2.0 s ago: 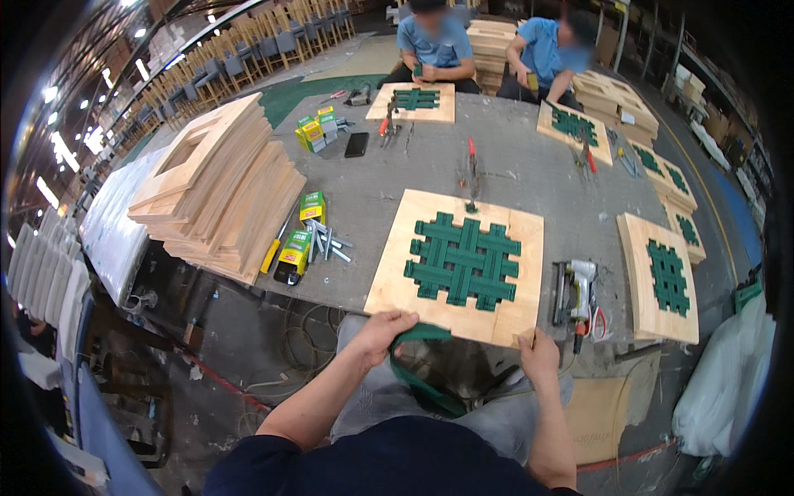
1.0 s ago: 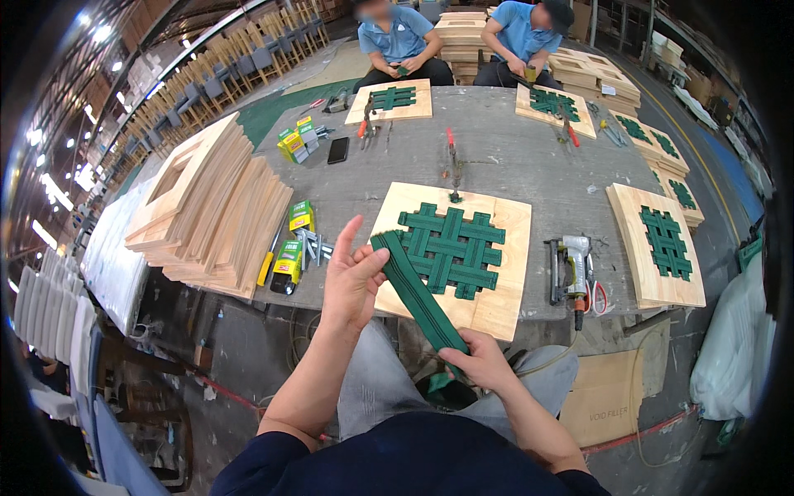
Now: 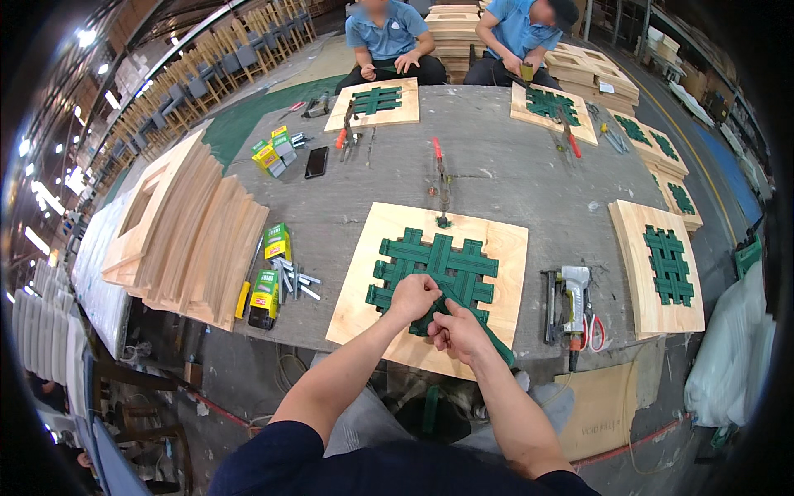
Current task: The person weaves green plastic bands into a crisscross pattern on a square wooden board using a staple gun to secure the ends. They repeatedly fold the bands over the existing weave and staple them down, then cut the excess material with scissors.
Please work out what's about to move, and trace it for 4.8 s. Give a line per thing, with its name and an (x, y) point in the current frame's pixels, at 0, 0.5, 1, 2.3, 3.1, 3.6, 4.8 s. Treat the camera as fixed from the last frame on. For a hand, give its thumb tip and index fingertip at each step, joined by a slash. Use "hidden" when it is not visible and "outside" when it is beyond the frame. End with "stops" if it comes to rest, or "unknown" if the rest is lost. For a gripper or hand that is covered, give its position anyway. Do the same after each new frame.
long green webbing band: (486, 335) (485, 337) (484, 332) (478, 329) (459, 318) (453, 319) (463, 314)
left hand: (439, 293)/(432, 291) (419, 266)/(416, 266) (423, 269)/(421, 270) (421, 256)/(427, 234) (401, 227)/(402, 229) (405, 255)/(409, 264) (408, 263)/(416, 261)
right hand: (435, 315)/(441, 301) (458, 282)/(446, 297) (448, 265)/(425, 281) (511, 367)/(517, 376) (523, 339)/(527, 335) (421, 256)/(422, 252) (417, 245)/(419, 243)

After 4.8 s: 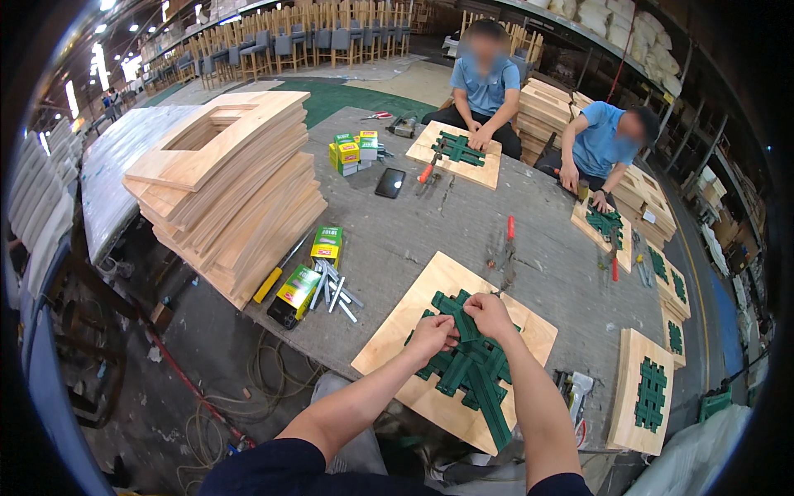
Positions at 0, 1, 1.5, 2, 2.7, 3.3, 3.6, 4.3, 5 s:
pneumatic staple gun: (574, 397) (574, 397) (568, 401) (581, 392) (481, 307) (472, 309) (468, 310) (458, 310) (471, 313)
left hand: (452, 322)/(457, 321) (442, 316)/(446, 294) (442, 313)/(446, 293) (440, 310)/(444, 291) (451, 310)/(449, 295) (450, 310)/(449, 296) (449, 310)/(449, 296) (446, 314)/(446, 307) (445, 314)/(447, 303)
right hand: (465, 308)/(465, 307) (455, 286)/(460, 283) (575, 395)/(585, 399) (582, 384)/(597, 375) (463, 277)/(469, 283) (459, 284)/(463, 288) (457, 287)/(460, 290) (450, 291)/(456, 295) (458, 289)/(464, 294)

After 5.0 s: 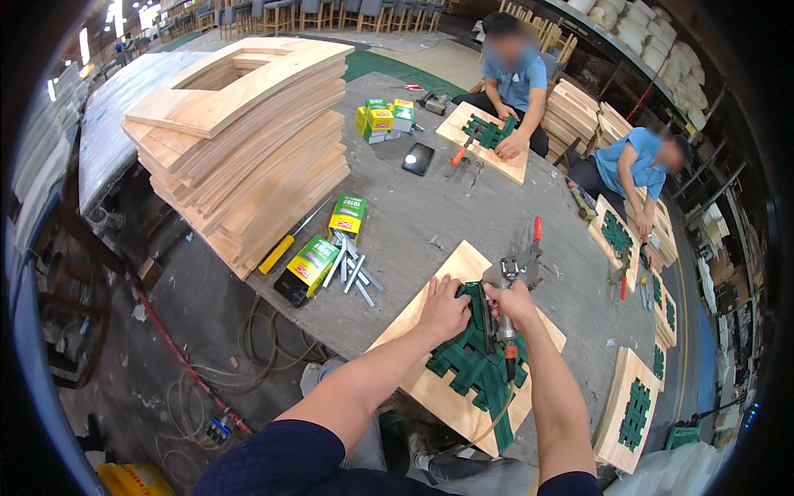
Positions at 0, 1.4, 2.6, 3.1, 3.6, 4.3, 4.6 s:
long green webbing band: (493, 389) outside (540, 480) (542, 492) outside outside (547, 492)
pneumatic staple gun: (502, 316) (564, 423) stops
right hand: (485, 286)/(489, 293) (529, 428)/(538, 419) (455, 437)/(470, 437) (465, 449)/(453, 454) (457, 492)/(449, 488) (459, 405)/(440, 407) (467, 406)/(459, 413)

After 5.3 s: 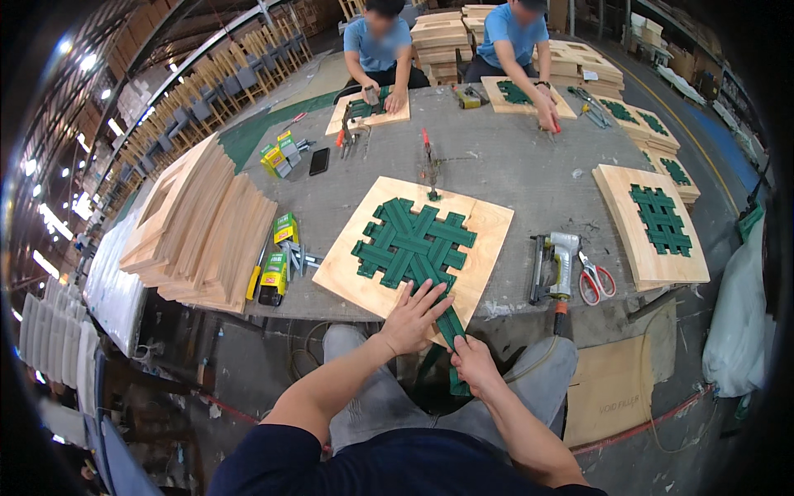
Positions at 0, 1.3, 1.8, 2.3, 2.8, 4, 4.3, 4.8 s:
long green webbing band: (448, 324) (428, 310) (415, 291) (419, 288) (342, 289) (285, 273) (270, 273) (281, 292)
pneumatic staple gun: (557, 267) (557, 267) (557, 267) (557, 267) (561, 264) (465, 312) (458, 315) (459, 322)
left hand: (436, 340)/(453, 297) (435, 331)/(457, 309) (463, 361)/(465, 339) (468, 350)/(478, 340) (478, 345)/(483, 337) (480, 348)/(482, 334) (477, 347)/(480, 338) (478, 351)/(479, 340)
right hand: (457, 336)/(450, 350) (461, 360)/(462, 370) (457, 356)/(449, 351) (472, 353)/(474, 349) (560, 264)/(570, 264) (453, 311)/(458, 303) (446, 312)/(453, 306) (445, 315)/(452, 309)

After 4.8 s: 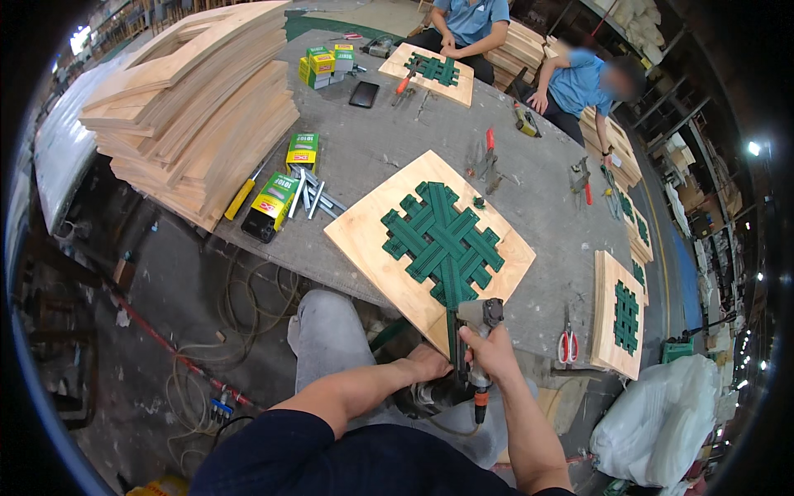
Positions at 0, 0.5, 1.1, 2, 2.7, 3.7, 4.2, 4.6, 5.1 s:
long green webbing band: (452, 314) (458, 324) (418, 321) (419, 319) (454, 300) (420, 312) (430, 303) (431, 306) (443, 299)
pneumatic staple gun: (475, 341) (496, 351) (487, 336) (471, 335) (542, 323) (546, 318) stops
red and white handled scissors: (567, 340) (567, 340) (567, 340) (567, 340) (567, 340) (580, 331) (499, 319) (481, 315) (472, 320)
left hand: (457, 363)/(460, 353) (467, 357)/(465, 374) (462, 264)/(460, 278) (460, 264)/(457, 277) (456, 313)/(449, 309) (452, 279)/(445, 291) (465, 273)/(456, 283) (468, 275)/(461, 288) (470, 267)/(471, 271)
right hand: (462, 329)/(465, 323) (480, 336)/(485, 331) (472, 322)/(477, 319) (455, 323)/(460, 320) (547, 294)/(537, 303) (576, 337)/(585, 322) (502, 332)/(505, 310) (488, 325)/(481, 305) (476, 328)/(475, 311)

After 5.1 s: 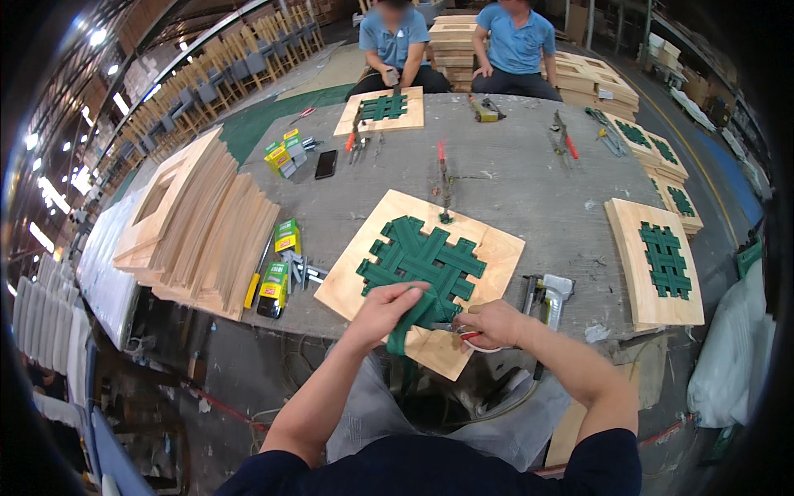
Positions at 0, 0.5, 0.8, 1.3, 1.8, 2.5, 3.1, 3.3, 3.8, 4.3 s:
square wooden board with green weave: (421, 272) (421, 272) (421, 272) (421, 272) (421, 272) (417, 271) (410, 279) (412, 274) (418, 301) (430, 285)
long green webbing band: (404, 327) (400, 377) (412, 379) (384, 322) (389, 331) (393, 334) (427, 376) (416, 384) (387, 402) (358, 365)
pneumatic staple gun: (550, 304) (550, 304) (536, 306) (569, 279) stops
red and white handled scissors: (464, 334) (590, 289) (594, 295) stops
red handled toggle clamp: (443, 179) (443, 179) (443, 179) (443, 179) (442, 193) (435, 156) stops
left hand: (418, 291)/(429, 292) (403, 386)/(408, 373) (421, 389)/(428, 370) (399, 265)/(397, 252) (410, 301)/(416, 264) (417, 281)/(419, 255) (428, 374)/(437, 362) (419, 368)/(428, 366) (404, 384)/(409, 380) (378, 350)/(378, 343)
right hand: (468, 341)/(462, 325) (588, 294)/(600, 283) (538, 304)/(554, 299) (520, 226)/(525, 221) (421, 155)/(426, 155) (465, 156)/(468, 141) (471, 350)/(464, 349) (463, 343)/(457, 338) (493, 345)/(471, 342) (458, 350)/(452, 339)

